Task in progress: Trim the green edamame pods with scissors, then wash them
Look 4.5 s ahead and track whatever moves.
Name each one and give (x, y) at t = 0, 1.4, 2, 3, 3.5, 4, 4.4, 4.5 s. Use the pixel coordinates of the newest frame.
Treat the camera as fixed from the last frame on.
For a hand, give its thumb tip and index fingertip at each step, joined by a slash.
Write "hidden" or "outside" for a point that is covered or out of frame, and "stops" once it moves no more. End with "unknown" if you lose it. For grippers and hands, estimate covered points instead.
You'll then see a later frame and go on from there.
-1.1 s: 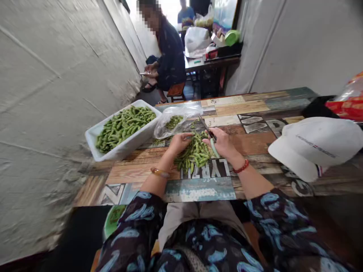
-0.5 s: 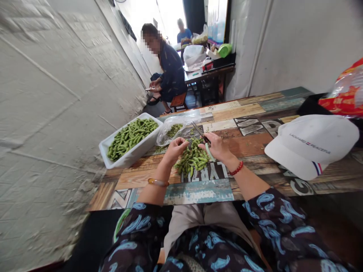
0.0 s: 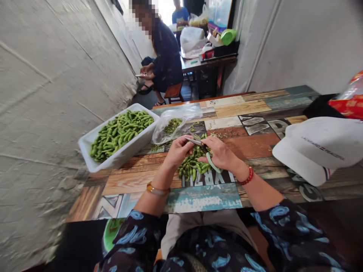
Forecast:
scissors with mint-green handles: (205, 150) (208, 148) (204, 151) (202, 150) (212, 144) (224, 149) (227, 137) (226, 136)
handful of green edamame pods: (187, 144) (179, 144) (188, 147) (188, 147) (180, 145) (176, 148) (194, 143) (196, 144)
left hand: (196, 142)/(195, 141) (184, 141)/(182, 141) (194, 146)/(190, 147) (194, 146)/(191, 147) (184, 140)/(181, 141) (180, 143)/(180, 140) (194, 144)/(196, 140) (196, 147)/(200, 144)
right hand: (198, 160)/(199, 146) (198, 155)/(200, 144) (194, 160)/(197, 147) (194, 161)/(198, 149) (208, 152)/(208, 145) (221, 156)/(219, 150) (218, 139)/(220, 136) (218, 138)/(220, 135)

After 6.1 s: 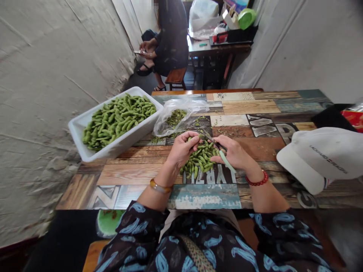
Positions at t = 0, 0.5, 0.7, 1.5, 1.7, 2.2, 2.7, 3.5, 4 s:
scissors with mint-green handles: (218, 147) (212, 149) (212, 149) (210, 151) (210, 151) (211, 148) (210, 148) (217, 140) (216, 140)
left hand: (201, 137)/(198, 137) (201, 139)/(197, 140) (204, 142)/(200, 143) (202, 143)/(200, 145) (202, 143)/(197, 146) (197, 140)/(193, 138) (201, 143)/(195, 142) (196, 138)/(196, 139) (194, 143)/(193, 142)
right hand: (209, 159)/(209, 142) (204, 162)/(204, 146) (203, 163)/(204, 145) (202, 160)/(205, 152) (202, 159)/(205, 153) (202, 157)/(206, 146) (201, 158)/(204, 145) (209, 147)/(211, 136) (209, 146)/(211, 136)

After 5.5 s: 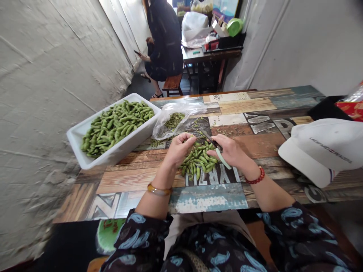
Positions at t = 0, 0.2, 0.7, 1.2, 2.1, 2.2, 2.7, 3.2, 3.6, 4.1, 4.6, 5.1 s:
scissors with mint-green handles: (214, 145) (215, 146) (212, 147) (212, 145) (213, 147) (213, 147) (213, 147) (228, 139) (217, 141) (220, 141) (214, 148) (212, 149)
handful of green edamame pods: (193, 140) (195, 136) (195, 141) (195, 140) (199, 139) (198, 139) (198, 140) (180, 143) (190, 143) (190, 142) (186, 142) (189, 143)
left hand: (198, 137)/(194, 142) (194, 136)/(192, 136) (199, 138)/(196, 139) (200, 137)/(196, 139) (200, 138)/(196, 140) (199, 137)/(196, 139) (200, 138)/(197, 140) (184, 132)/(181, 135) (198, 145)/(199, 144) (199, 142)/(198, 143) (199, 139)/(195, 139) (203, 143)/(199, 145)
right hand: (207, 152)/(208, 143) (205, 155)/(207, 141) (204, 159)/(206, 144) (203, 158)/(205, 142) (203, 159)/(205, 144) (203, 159)/(204, 145) (203, 157)/(204, 146) (224, 144)/(226, 139) (210, 147)/(211, 139) (211, 145)/(212, 135) (205, 161)/(204, 145) (204, 161)/(204, 148)

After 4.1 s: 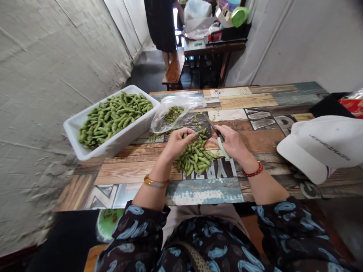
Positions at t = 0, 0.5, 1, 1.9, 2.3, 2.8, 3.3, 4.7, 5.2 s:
scissors with mint-green handles: (218, 136) (211, 143) (209, 144) (211, 147) (227, 126) (226, 126) (209, 141) (220, 131) (227, 128)
handful of green edamame pods: (188, 136) (184, 136) (187, 136) (187, 137) (189, 138) (186, 138) (189, 137) (137, 117) hidden
left hand: (197, 135)/(196, 137) (196, 132)/(192, 133) (200, 136)/(197, 139) (199, 136)/(192, 140) (197, 132)/(191, 133) (194, 131)/(188, 132) (198, 133)/(194, 133) (141, 105)/(138, 103) (151, 108)/(154, 108)
right hand: (209, 139)/(211, 130) (202, 155)/(202, 139) (201, 154)/(201, 142) (203, 153)/(203, 145) (216, 129)/(217, 124) (221, 128)/(220, 123) (199, 153)/(202, 139) (210, 135)/(213, 128) (216, 129)/(218, 125)

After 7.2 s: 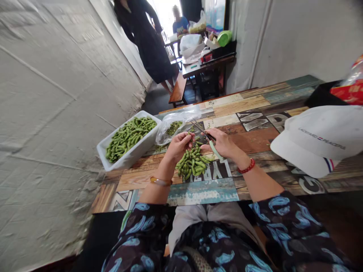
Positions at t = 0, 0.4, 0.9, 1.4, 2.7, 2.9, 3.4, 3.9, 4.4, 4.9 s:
scissors with mint-green handles: (209, 138) (203, 145) (201, 149) (209, 142) (202, 146) (205, 144) (207, 142) (209, 139) (208, 139) (202, 146)
handful of green edamame pods: (190, 137) (187, 142) (185, 146) (184, 141) (184, 141) (181, 145) (188, 143) (198, 145) (194, 140) (185, 143)
left hand: (194, 136)/(195, 136) (193, 141)/(194, 143) (192, 145)/(195, 148) (185, 140)/(187, 141) (185, 139)/(184, 140) (182, 138)/(183, 142) (187, 141)/(190, 139) (198, 142)/(201, 142) (197, 142)/(195, 143) (190, 141)/(189, 142)
right hand: (200, 147)/(202, 136) (197, 158)/(197, 145) (196, 158)/(196, 149) (200, 146)/(200, 139) (196, 154)/(197, 144) (197, 151)/(198, 142) (199, 148)/(200, 138) (200, 143)/(203, 136) (200, 143)/(202, 136) (197, 158)/(196, 144)

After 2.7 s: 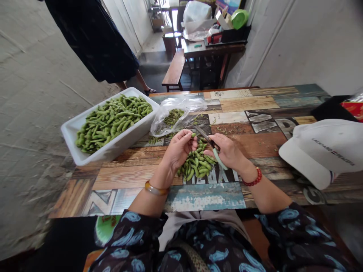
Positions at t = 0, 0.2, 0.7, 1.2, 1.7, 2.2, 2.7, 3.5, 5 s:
scissors with mint-green handles: (212, 144) (215, 142) (219, 141) (220, 137) (219, 137) (212, 144) (211, 145) (214, 143) (221, 137)
handful of green edamame pods: (193, 136) (188, 141) (197, 139) (204, 141) (200, 136) (192, 139) (193, 140) (192, 136) (191, 143)
left hand: (195, 134)/(192, 135) (190, 132)/(189, 137) (197, 137)/(199, 135) (204, 138)/(207, 139) (203, 138)/(201, 139) (200, 137)/(196, 138) (203, 141)/(201, 141) (195, 136)/(190, 135) (196, 138)/(195, 136)
right hand: (204, 153)/(205, 141) (205, 150)/(207, 139) (208, 146)/(209, 135) (210, 141)/(212, 131) (210, 141)/(211, 132) (204, 158)/(205, 141) (203, 158)/(203, 144) (205, 152)/(206, 138) (211, 143)/(213, 133)

